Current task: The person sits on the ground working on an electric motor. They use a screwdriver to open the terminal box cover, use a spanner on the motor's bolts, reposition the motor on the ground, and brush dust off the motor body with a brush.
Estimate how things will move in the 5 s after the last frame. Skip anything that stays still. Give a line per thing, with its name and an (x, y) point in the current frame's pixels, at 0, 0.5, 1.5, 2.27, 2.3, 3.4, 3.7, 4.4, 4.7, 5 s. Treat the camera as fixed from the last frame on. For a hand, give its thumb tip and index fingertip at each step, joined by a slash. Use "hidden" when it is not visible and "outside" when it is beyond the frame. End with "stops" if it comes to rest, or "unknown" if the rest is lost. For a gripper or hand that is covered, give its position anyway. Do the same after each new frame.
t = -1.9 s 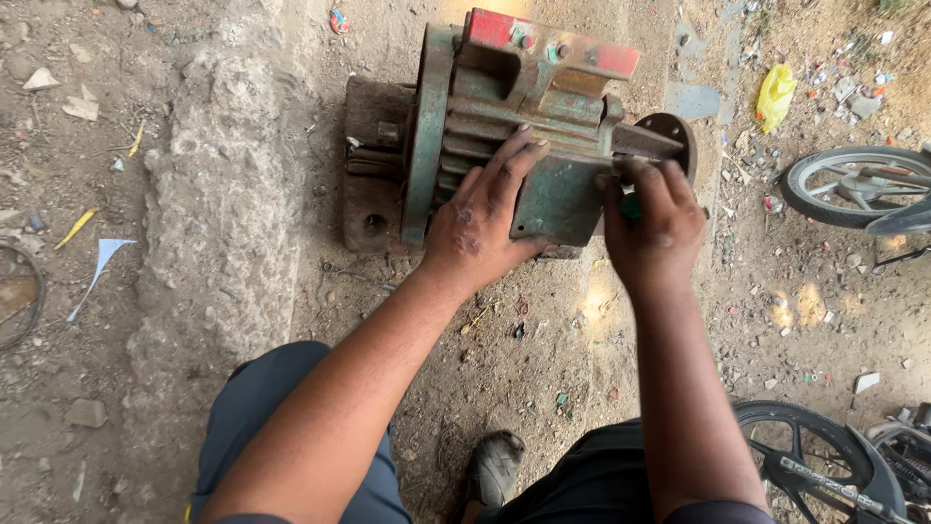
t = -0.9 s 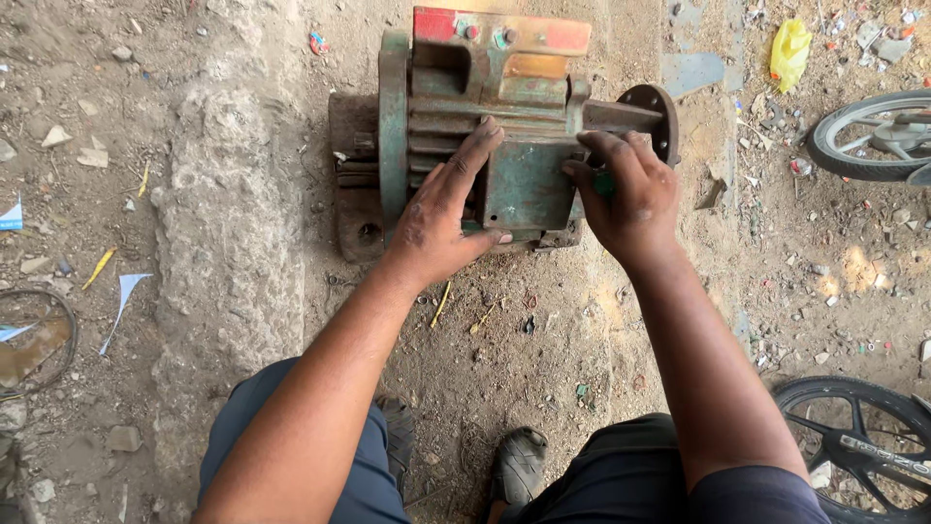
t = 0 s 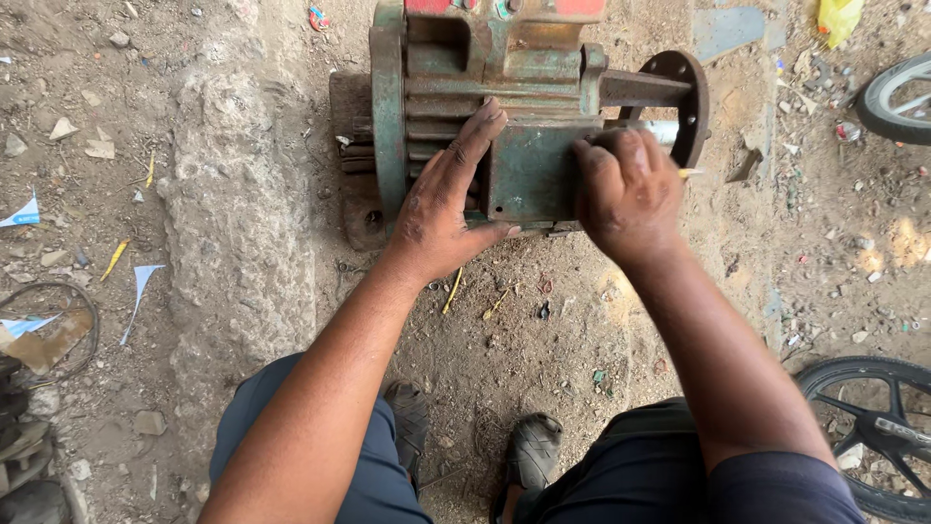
green-handled screwdriver: (681, 173) (680, 192) (679, 230) (492, 288) stops
steel ring spanner: hidden hidden hidden hidden hidden (501, 321) (501, 303) (590, 190) (680, 141) (678, 148)
left hand: (518, 232)/(496, 115) (513, 221)/(504, 108) (517, 204)/(504, 87) (502, 208)/(475, 92) (502, 208)/(475, 92) (505, 205)/(487, 83) (503, 205)/(486, 80) (504, 208)/(492, 79) stops
right hand: (590, 159)/(585, 144) (617, 163)/(595, 131) (574, 145)/(606, 128) (379, 262)/(389, 233) (373, 261)/(384, 230) (532, 343)/(522, 350) (512, 319)/(497, 316) (568, 190)/(556, 180) (645, 145)/(636, 116) (647, 149)/(638, 116)

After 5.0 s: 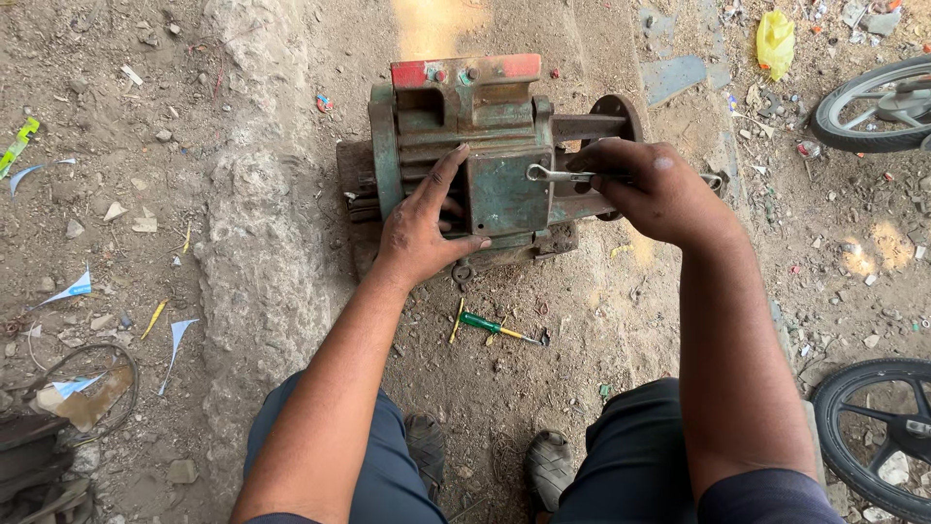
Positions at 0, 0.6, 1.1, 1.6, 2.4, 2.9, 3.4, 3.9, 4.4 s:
steel ring spanner: (623, 178) (637, 94) (607, 76) (632, 121) (569, 209) (538, 231) (644, 130) (607, 85) (600, 88)
right hand: (598, 182)/(586, 157) (569, 159)/(580, 140) (561, 154)/(564, 128) (565, 165)/(583, 149) (582, 205)/(582, 168) (536, 239)/(526, 222) (578, 173)/(613, 165) (550, 164)/(564, 132) (550, 168)/(562, 152)

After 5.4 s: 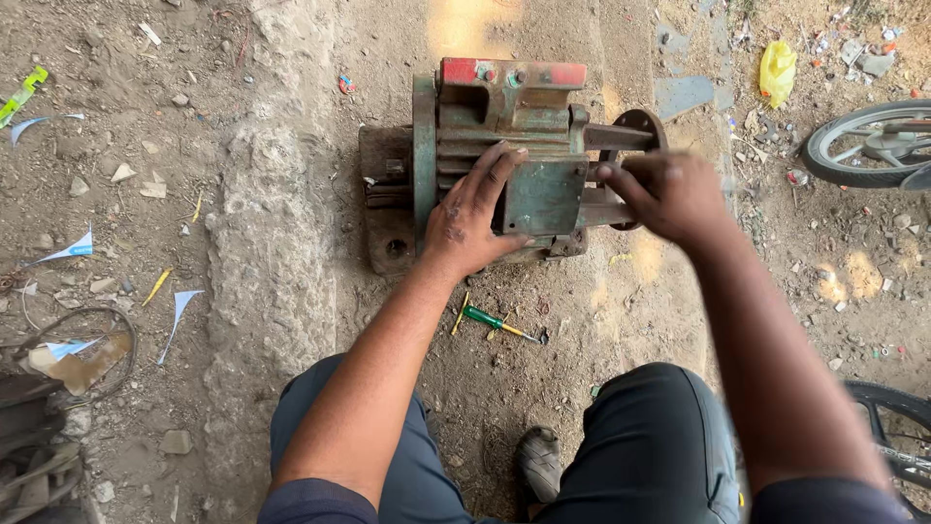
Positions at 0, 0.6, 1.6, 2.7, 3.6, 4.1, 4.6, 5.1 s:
steel ring spanner: (662, 175) (635, 95) (685, 132) (635, 220) (605, 239) (590, 249) (662, 104) (630, 82)
right hand: (605, 172)/(627, 197) (577, 176)/(591, 163) (599, 177)/(616, 174) (613, 194)/(613, 202) (571, 175)/(597, 174) (598, 201)/(586, 204) (585, 179)/(604, 169) (574, 170)/(586, 162)

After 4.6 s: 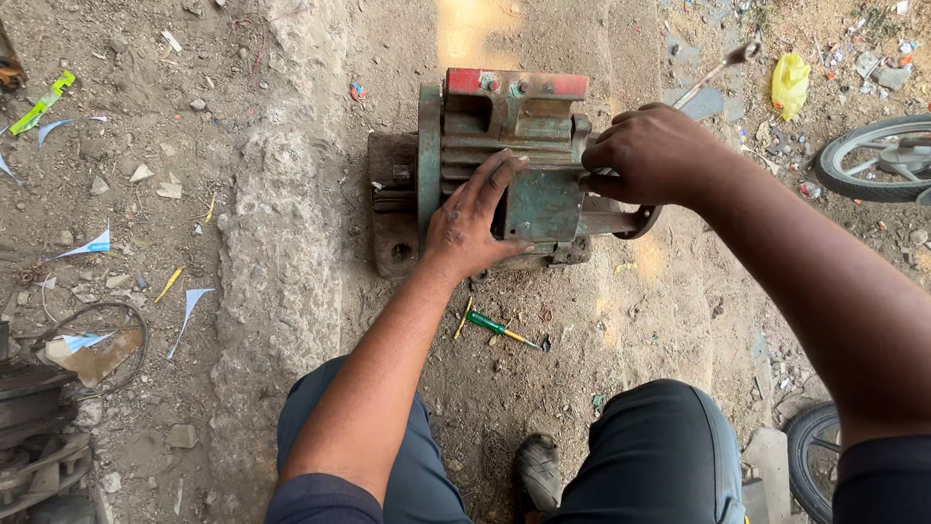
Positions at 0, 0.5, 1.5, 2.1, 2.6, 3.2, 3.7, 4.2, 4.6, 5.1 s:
steel ring spanner: (665, 115) (634, 93) (682, 132) (654, 166) (597, 246) (653, 98) (574, 235) (666, 207) (656, 94) (629, 230)
right hand: (588, 187)/(607, 178) (577, 178)/(590, 170) (600, 180)/(616, 168) (580, 185)/(598, 186) (598, 209)/(586, 206) (587, 178)/(607, 165) (576, 205)/(566, 203) (620, 198)/(637, 202) (594, 184)/(607, 157) (600, 200)/(603, 220)

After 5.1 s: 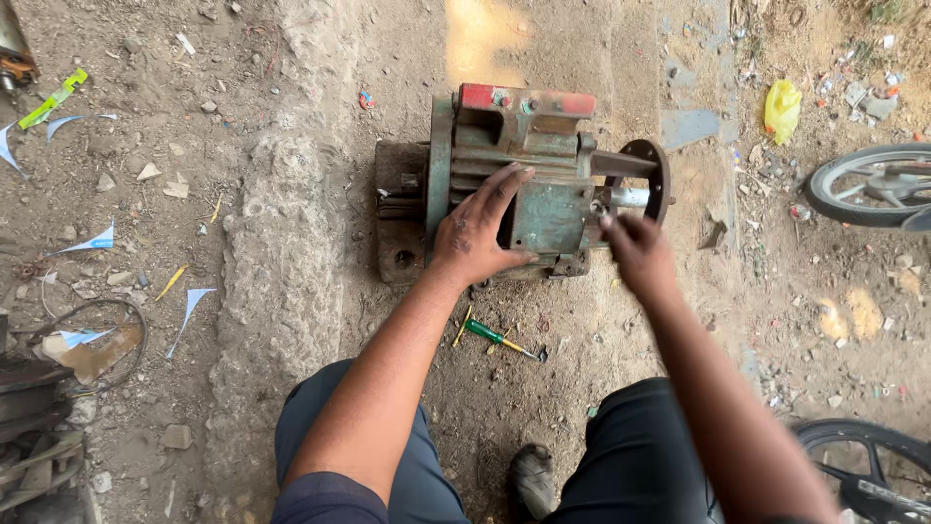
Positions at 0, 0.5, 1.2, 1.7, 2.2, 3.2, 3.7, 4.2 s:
steel ring spanner: (628, 245) (659, 127) (620, 102) (614, 101) (589, 276) (639, 134) (579, 262) (674, 124)
right hand: (602, 215)/(604, 234) (601, 202)/(608, 178) (599, 202)/(611, 169) (601, 201)/(612, 167) (600, 245)/(590, 250) (612, 186)/(625, 186) (589, 231)/(590, 234) (622, 193)/(627, 186)

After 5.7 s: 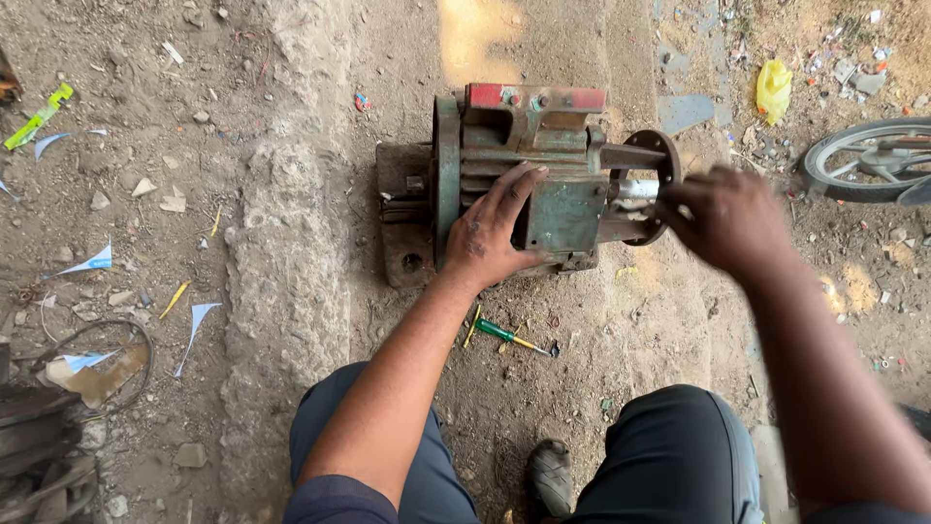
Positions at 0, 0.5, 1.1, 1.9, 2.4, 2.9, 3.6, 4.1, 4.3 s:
steel ring spanner: (691, 213) (629, 96) (609, 101) (622, 260) (653, 102) (661, 121) (643, 253) (665, 114) (630, 102)
right hand: (648, 211)/(664, 206) (631, 175)/(642, 144) (621, 157)/(628, 131) (611, 244)/(609, 243) (621, 173)/(634, 149) (633, 164)/(649, 149) (643, 242)/(629, 269) (633, 177)/(679, 130) (618, 173)/(645, 115)

